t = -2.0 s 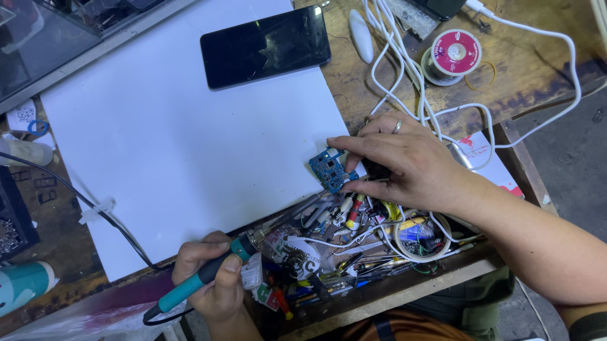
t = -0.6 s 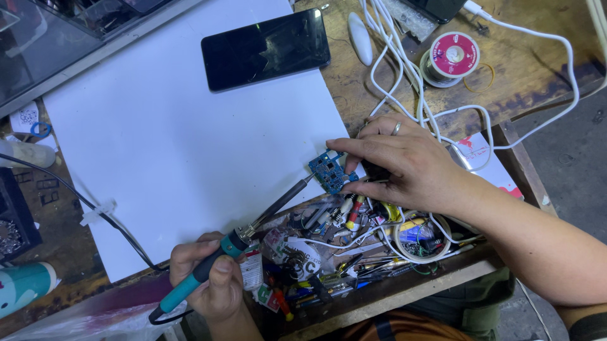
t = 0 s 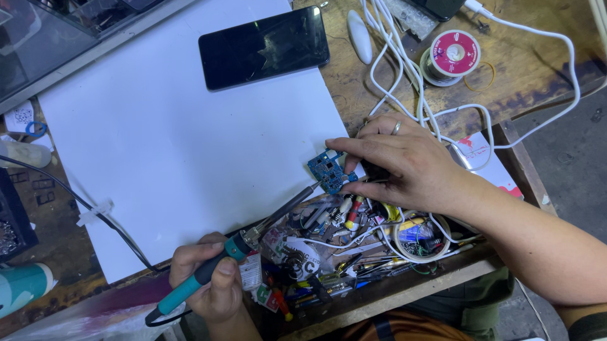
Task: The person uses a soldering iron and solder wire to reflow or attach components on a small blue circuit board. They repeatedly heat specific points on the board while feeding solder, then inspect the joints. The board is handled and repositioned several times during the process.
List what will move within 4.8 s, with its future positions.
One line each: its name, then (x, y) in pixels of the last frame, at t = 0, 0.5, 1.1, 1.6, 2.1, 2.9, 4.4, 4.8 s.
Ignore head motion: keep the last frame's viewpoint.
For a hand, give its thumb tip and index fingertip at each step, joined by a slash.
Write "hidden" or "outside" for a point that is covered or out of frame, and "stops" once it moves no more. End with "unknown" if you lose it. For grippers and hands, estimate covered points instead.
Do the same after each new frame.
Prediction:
teal soldering iron: (237, 247) (236, 251) (241, 247) (247, 243) (248, 241) (249, 239) (240, 247) (220, 250)
left hand: (227, 257)/(217, 248) (227, 261)/(215, 253) (232, 257)/(220, 247) (240, 255)/(227, 244) (242, 252)/(229, 244) (240, 250)/(227, 242) (223, 256)/(217, 243) (206, 260)/(199, 252)
right hand: (350, 194)/(330, 143) (349, 196)/(330, 142) (349, 200)/(330, 146) (348, 200)/(328, 149) (347, 198)/(328, 148) (348, 198)/(328, 149) (340, 200)/(329, 143) (337, 211)/(328, 144)

